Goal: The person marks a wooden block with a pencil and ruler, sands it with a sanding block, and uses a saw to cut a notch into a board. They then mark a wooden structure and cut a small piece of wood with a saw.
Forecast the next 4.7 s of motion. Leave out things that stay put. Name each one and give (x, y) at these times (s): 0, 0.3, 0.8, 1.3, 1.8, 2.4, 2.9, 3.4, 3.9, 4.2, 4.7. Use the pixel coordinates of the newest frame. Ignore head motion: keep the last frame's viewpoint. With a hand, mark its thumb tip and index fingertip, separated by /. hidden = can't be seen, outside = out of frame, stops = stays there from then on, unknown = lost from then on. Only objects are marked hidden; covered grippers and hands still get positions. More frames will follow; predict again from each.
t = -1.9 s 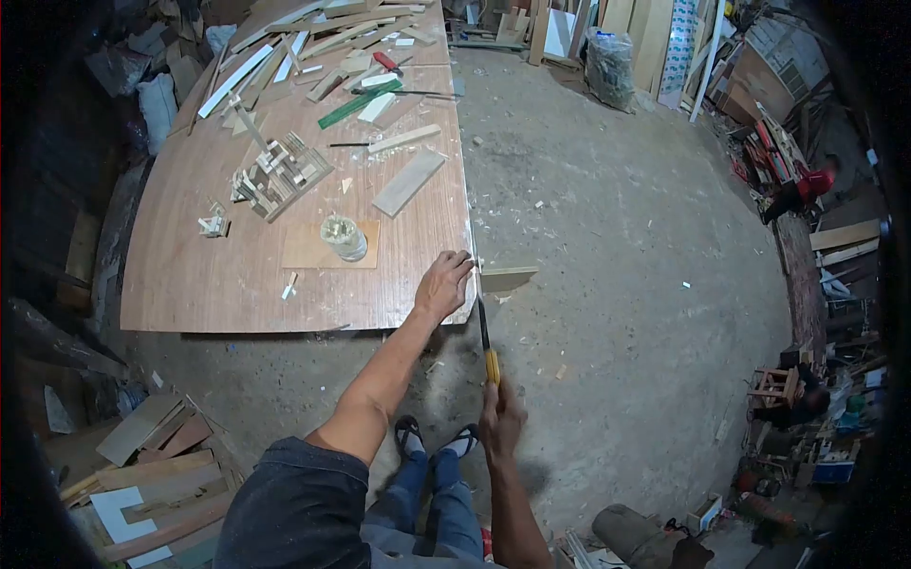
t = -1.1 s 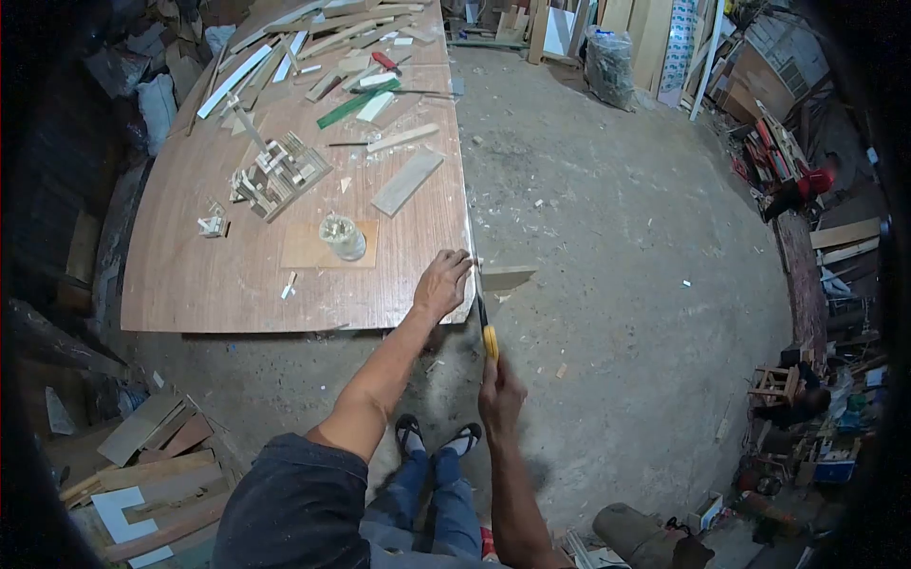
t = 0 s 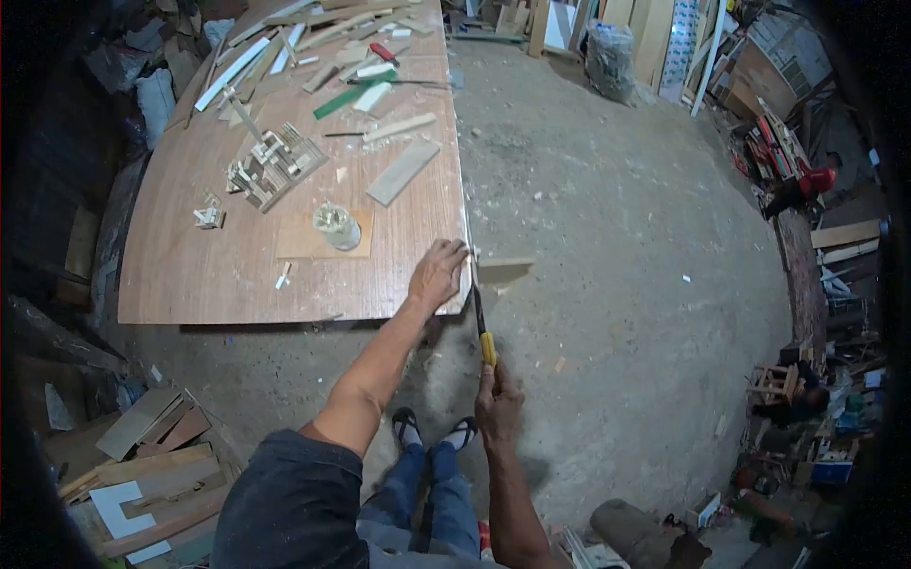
hand saw with yellow handle: (481, 319) (495, 367) (483, 258) (477, 258) (476, 261) (520, 385) (549, 429) (582, 238) (474, 96) (446, 58) (380, 39)
small pale wood piece: (470, 253) (470, 254) (471, 253) (468, 254) (470, 254) (465, 253) (470, 252) (420, 329) (453, 280) (437, 234) (419, 185)
left hand: (462, 263)/(467, 253) (462, 262)/(465, 252) (463, 263)/(465, 255) (463, 264)/(466, 254) (463, 262)/(467, 253) (465, 263)/(464, 243) (462, 257)/(462, 247) (422, 325)/(424, 324) (452, 278)/(457, 277) (434, 232)/(439, 226) (411, 179)/(406, 182)
right hand: (489, 370)/(492, 357) (504, 443)/(513, 429) (493, 325)/(498, 312) (487, 318)/(489, 307) (485, 325)/(489, 315) (517, 453)/(523, 444) (553, 486)/(555, 477) (635, 293)/(630, 282) (541, 123)/(532, 101) (497, 73)/(488, 53) (409, 41)/(395, 27)

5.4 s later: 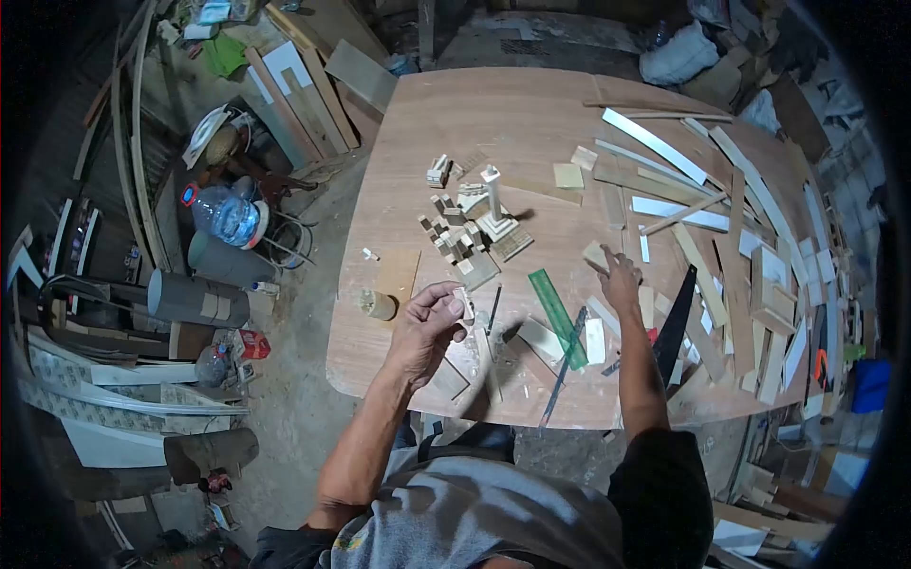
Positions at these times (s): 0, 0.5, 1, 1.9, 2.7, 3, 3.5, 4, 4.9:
small pale wood piece: (464, 302) (488, 337) (427, 353) (447, 384) (448, 384) (438, 378) (403, 361) (417, 364) (406, 373)
sanding block with maroon sandpaper: (599, 259) (500, 319) (455, 326) (480, 371) (459, 407) (451, 407) (446, 372) (439, 369) (427, 380)
left hand: (460, 303)/(464, 286) (487, 338)/(489, 320) (425, 354)/(429, 344) (445, 381)/(453, 371) (446, 389)/(456, 377) (434, 378)/(443, 372) (401, 368)/(409, 350) (412, 368)/(426, 350) (404, 375)/(414, 368)
right hand: (597, 277)/(605, 246) (508, 324)/(496, 303) (442, 347)/(464, 316) (448, 389)/(481, 364) (444, 413)/(479, 392) (436, 419)/(467, 397) (424, 394)/(456, 362) (408, 393)/(440, 371) (388, 397)/(404, 380)

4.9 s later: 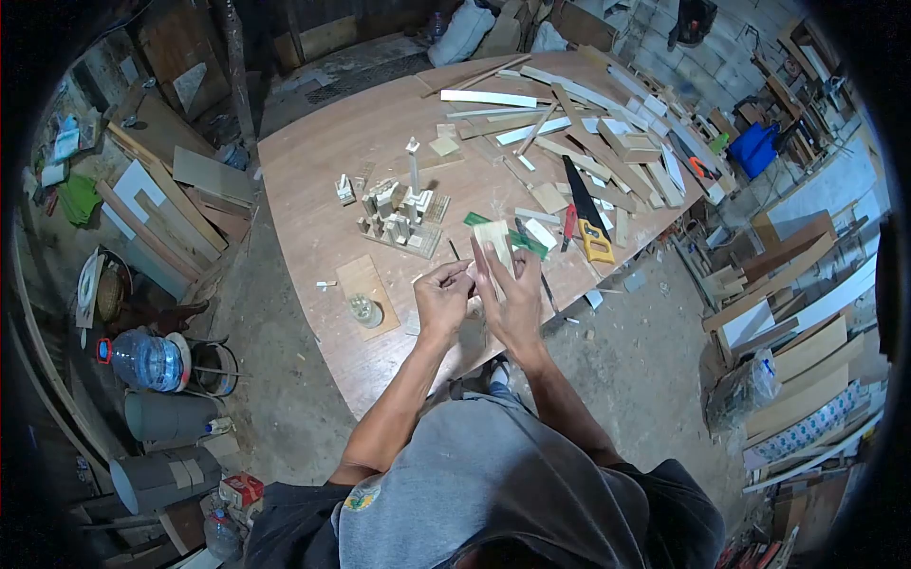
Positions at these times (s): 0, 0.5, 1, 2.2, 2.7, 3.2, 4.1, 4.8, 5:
small pale wood piece: (471, 273) (457, 280) hidden (442, 278) (441, 285) (440, 274) (454, 288) (444, 285) (429, 276)
sanding block with maroon sandpaper: (492, 259) (486, 229) (482, 298) (457, 274) (454, 291) (460, 300) (494, 251) (460, 286) (482, 315)
left hand: (472, 272)/(472, 267) (453, 276)/(453, 268) (344, 313)/(353, 273) (440, 280)/(441, 264) (445, 285)/(444, 264) (438, 272)/(438, 265) (456, 286)/(457, 280) (443, 283)/(447, 279) (428, 277)/(428, 266)
right hand: (482, 283)/(490, 246) (473, 247)/(481, 213) (480, 299)/(485, 273) (458, 290)/(459, 252) (455, 289)/(455, 253) (465, 295)/(461, 262) (502, 247)/(496, 225) (464, 289)/(463, 263) (490, 314)/(487, 289)

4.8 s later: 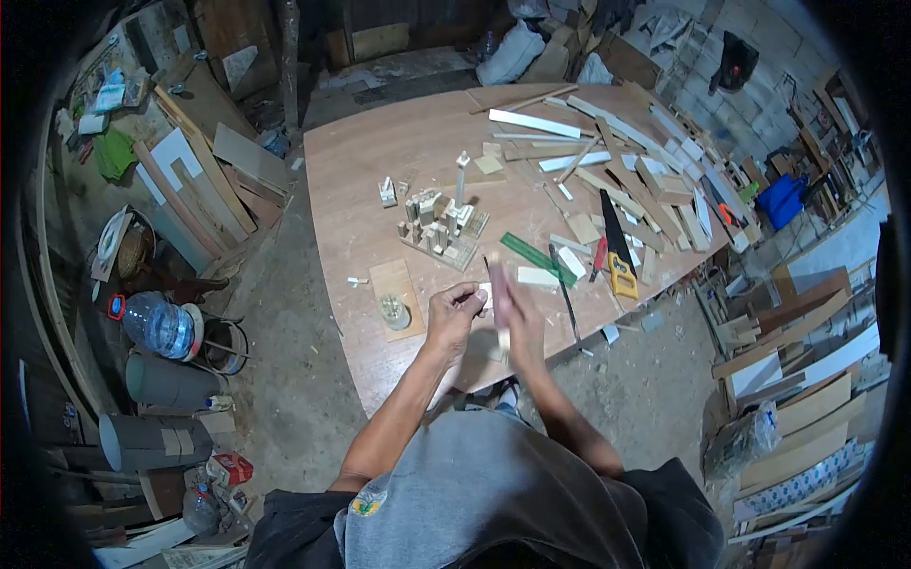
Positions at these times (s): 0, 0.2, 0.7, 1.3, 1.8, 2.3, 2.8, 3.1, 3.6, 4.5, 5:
small pale wood piece: (484, 296) (472, 286) (484, 302) (485, 316) (475, 309) (475, 299) (483, 312) (485, 304) (482, 307) (478, 310) (483, 322)
sanding block with maroon sandpaper: (500, 299) (516, 330) (505, 305) (510, 275) (505, 313) (499, 301) (500, 319) (519, 284) (497, 326) (494, 314) (500, 289)
left hand: (483, 294)/(487, 290) (471, 286)/(471, 276) (483, 298)/(484, 287) (488, 314)/(492, 307) (480, 303)/(483, 298) (475, 297)/(474, 285) (484, 311)/(485, 302) (484, 308)/(484, 299) (482, 307)/(482, 301) (482, 301)/(482, 295) (483, 314)/(487, 310)
right hand: (505, 302)/(505, 277) (525, 329)/(523, 306) (512, 306)/(510, 277) (515, 274)/(516, 248) (507, 304)/(507, 278) (508, 300)/(502, 279) (502, 316)/(503, 288) (523, 280)/(521, 258) (499, 321)/(504, 292) (497, 317)/(503, 289) (498, 299)/(507, 271)

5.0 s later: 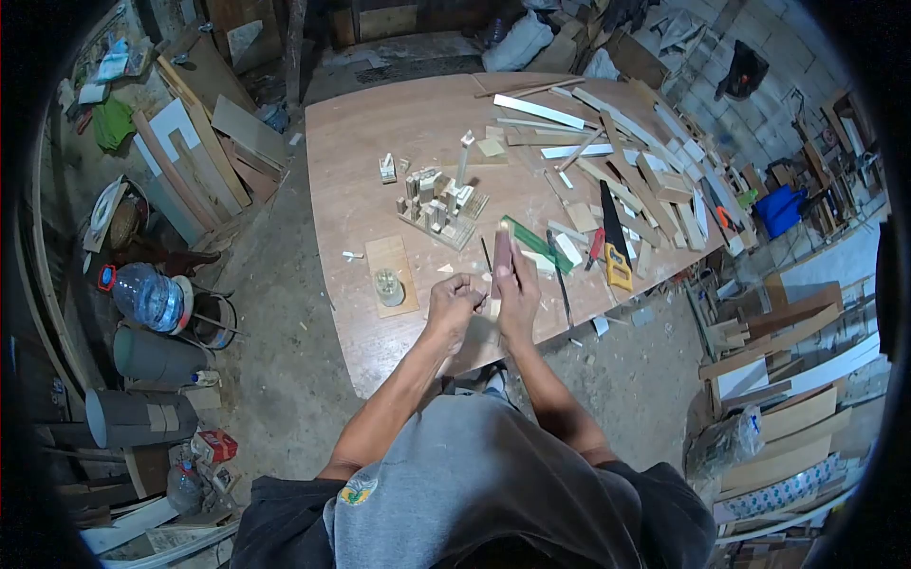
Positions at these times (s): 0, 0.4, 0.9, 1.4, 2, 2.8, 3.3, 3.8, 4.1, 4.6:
small pale wood piece: (483, 299) (482, 297) (469, 269) (473, 274) (475, 278) (479, 282) (481, 284) (470, 307) (451, 294) (487, 276)
sanding block with maroon sandpaper: (501, 266) (502, 265) (506, 308) (492, 288) (493, 287) (495, 288) (514, 243) (489, 275) (541, 292) (559, 268)
left hand: (483, 291)/(486, 287) (483, 292)/(484, 288) (472, 273)/(474, 262) (475, 278)/(476, 258) (475, 281)/(477, 267) (481, 281)/(476, 272) (486, 283)/(483, 276) (471, 307)/(473, 300) (444, 298)/(447, 288) (477, 279)/(475, 272)
right hand: (499, 276)/(510, 249) (503, 271)/(513, 244) (512, 304)/(521, 282) (498, 289)/(504, 264) (497, 291)/(505, 264) (497, 290)/(503, 263) (520, 242)/(523, 221) (490, 274)/(490, 252) (537, 299)/(547, 286) (499, 280)/(493, 264)

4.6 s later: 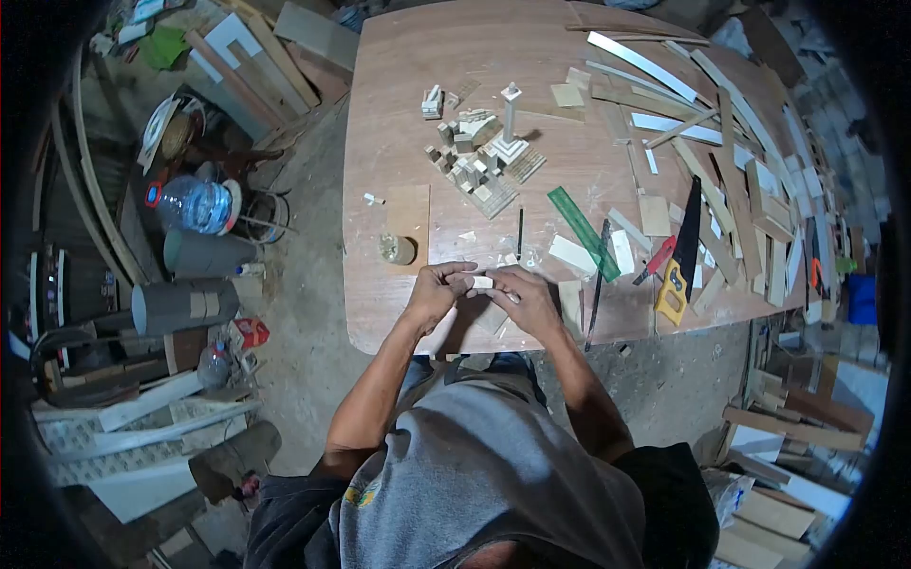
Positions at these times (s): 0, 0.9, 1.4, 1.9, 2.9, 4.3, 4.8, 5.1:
small pale wood piece: (481, 283) (515, 196) (504, 181) (504, 181) (503, 183) (414, 307) (411, 304) (428, 310)
sanding block with maroon sandpaper: (571, 304) (571, 304) (571, 304) (571, 304) (571, 304) (571, 304) (572, 300) (482, 321)
left hand: (471, 281)/(475, 270) (455, 255)/(450, 246) (388, 349)/(388, 344) (380, 353)/(379, 349) (377, 356)/(378, 352) (412, 308)/(420, 295) (409, 309)/(412, 293) (425, 311)/(433, 305)
right hand: (490, 295)/(490, 273) (514, 199)/(520, 189) (502, 185)/(508, 177) (500, 188)/(508, 176) (503, 188)/(509, 180) (470, 319)/(488, 302) (558, 312)/(577, 296) (474, 325)/(485, 295)

